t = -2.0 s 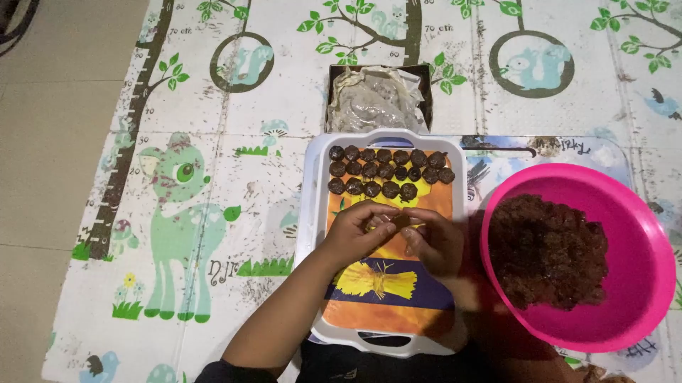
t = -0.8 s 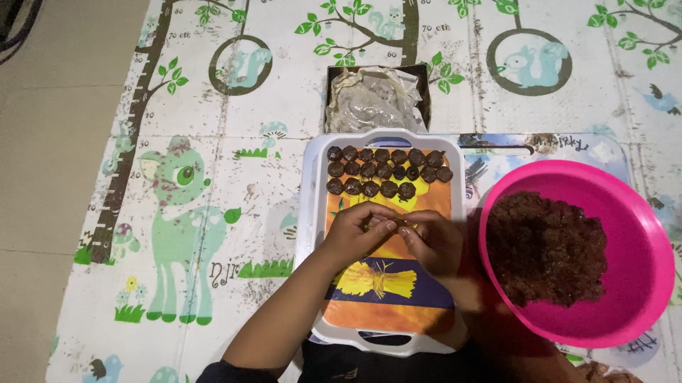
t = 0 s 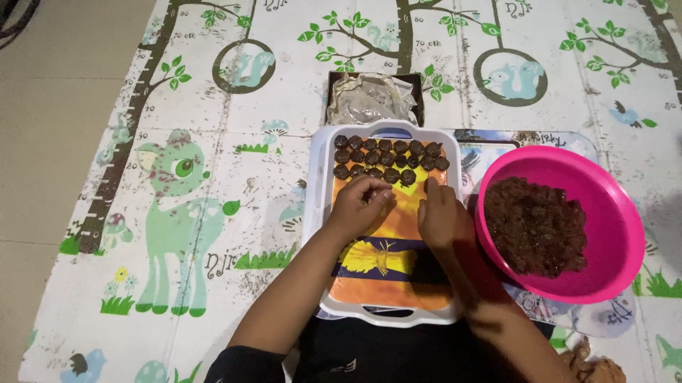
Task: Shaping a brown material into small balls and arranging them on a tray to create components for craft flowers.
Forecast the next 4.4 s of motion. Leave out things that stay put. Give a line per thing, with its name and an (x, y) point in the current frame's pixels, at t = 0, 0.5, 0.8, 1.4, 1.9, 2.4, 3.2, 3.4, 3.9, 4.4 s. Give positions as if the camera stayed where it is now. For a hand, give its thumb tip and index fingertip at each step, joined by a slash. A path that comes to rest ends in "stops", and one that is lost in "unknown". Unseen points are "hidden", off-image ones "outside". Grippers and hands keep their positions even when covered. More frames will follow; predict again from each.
right hand: (424, 199)/(429, 181) (418, 219)/(435, 213) (415, 220)/(430, 203) (399, 216)/(419, 195) (399, 226)/(416, 204) (489, 280)/(483, 241) (547, 211)/(544, 200) (543, 211)/(518, 182) (542, 212)/(538, 195) (556, 218)/(546, 205)

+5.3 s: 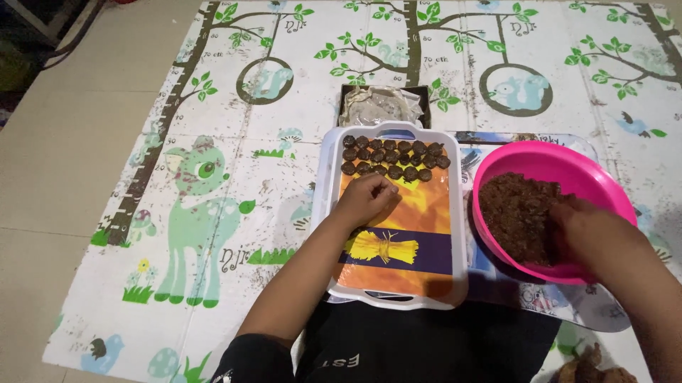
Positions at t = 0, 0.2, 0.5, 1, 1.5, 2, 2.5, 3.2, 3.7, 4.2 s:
left hand: (393, 191)/(390, 193) (393, 190)/(390, 193) (392, 191)/(389, 194) (392, 191)/(388, 192) (389, 187)/(392, 166) (395, 203)/(404, 183) (401, 199)/(400, 181) (401, 194)/(404, 181) (401, 195)/(405, 185) (397, 194)/(400, 187)
right hand: (561, 236)/(562, 225) (566, 236)/(554, 238) (573, 242)/(559, 224) (495, 224)/(487, 208) (412, 205)/(416, 175) (406, 197)/(409, 185) (401, 212)/(405, 187) (404, 206)/(408, 189) stops

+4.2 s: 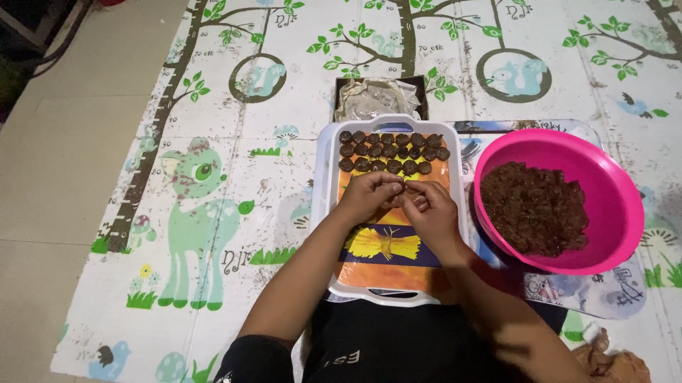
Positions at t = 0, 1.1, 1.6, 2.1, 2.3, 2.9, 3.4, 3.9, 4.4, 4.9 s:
right hand: (402, 198)/(408, 185) (413, 193)/(410, 183) (403, 199)/(408, 185) (405, 198)/(410, 185) (404, 197)/(408, 186) (403, 202)/(403, 189) (415, 191)/(412, 181) (411, 194)/(416, 181) stops

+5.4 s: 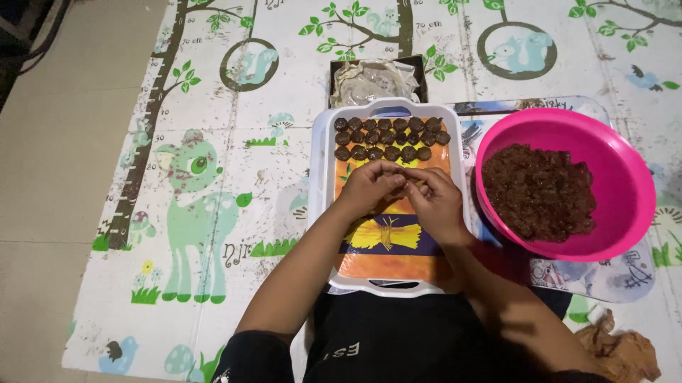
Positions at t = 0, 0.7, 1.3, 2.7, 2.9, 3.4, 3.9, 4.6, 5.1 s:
small brown ball: (408, 181) (396, 171) (387, 164) (424, 132) (426, 135) (420, 133) (414, 132) (418, 144) (416, 143)
left hand: (404, 180)/(402, 173) (384, 158)/(386, 153) (378, 159)/(389, 146) (420, 130)/(427, 117) (417, 134)/(431, 118) (417, 139)/(415, 115) (417, 139)/(416, 118) (412, 140)/(421, 126) (409, 143)/(413, 136)
right hand: (410, 185)/(408, 170) (507, 268)/(490, 230) (565, 193)/(558, 170) (550, 153)/(547, 138) (470, 133)/(459, 116) (419, 126)/(412, 119) (421, 139)/(409, 111) (423, 152)/(421, 144) (422, 154)/(419, 147)

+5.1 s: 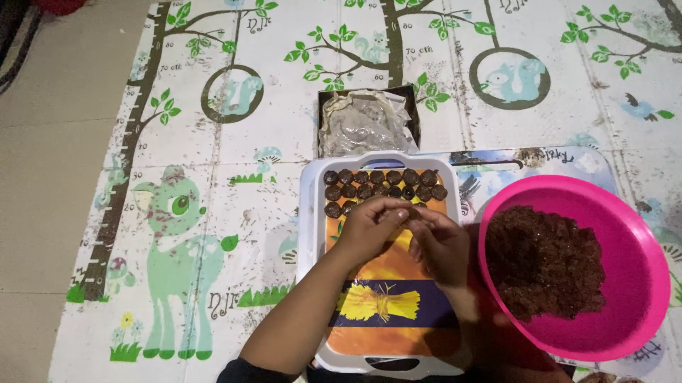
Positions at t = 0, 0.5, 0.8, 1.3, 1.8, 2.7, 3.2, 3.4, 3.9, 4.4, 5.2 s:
right hand: (416, 225)/(412, 213) (423, 220)/(421, 209) (426, 219)/(420, 209) (421, 223)/(428, 203) (412, 227)/(423, 206) (411, 224)/(422, 204) (412, 224)/(421, 200) (408, 226)/(417, 210) (419, 222)/(419, 211) (424, 219)/(425, 210) (400, 231)/(414, 211)

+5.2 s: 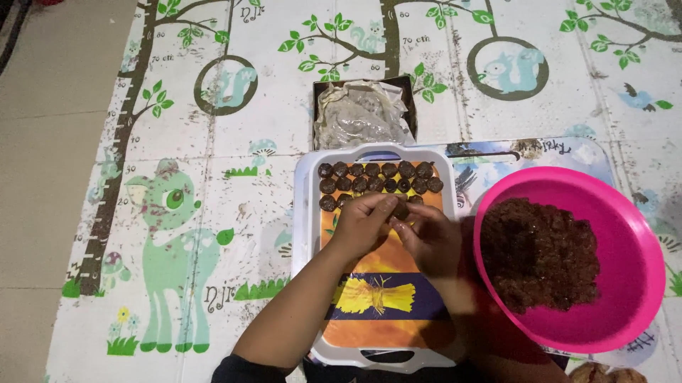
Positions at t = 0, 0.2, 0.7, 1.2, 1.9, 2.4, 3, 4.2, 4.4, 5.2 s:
small brown ball: (401, 211) (403, 209) (404, 209) (402, 211) (411, 211) (405, 213) (409, 212) (410, 207) (410, 212) (423, 208)
left hand: (392, 202)/(399, 202) (394, 201)/(402, 197) (402, 208)/(402, 200) (399, 208)/(402, 201) (409, 220)/(410, 205) (399, 208)/(400, 204) (412, 227)/(411, 202) (398, 208)/(401, 198) (399, 213)/(401, 199) (388, 196)/(389, 183)
right hand: (397, 225)/(410, 205) (405, 223)/(413, 208) (408, 220)/(413, 208) (410, 221)/(411, 211) (420, 215)/(416, 209) (421, 217)/(409, 209) (424, 217)/(417, 209) (414, 221)/(420, 200) (401, 229)/(413, 195) (415, 227)/(426, 196)

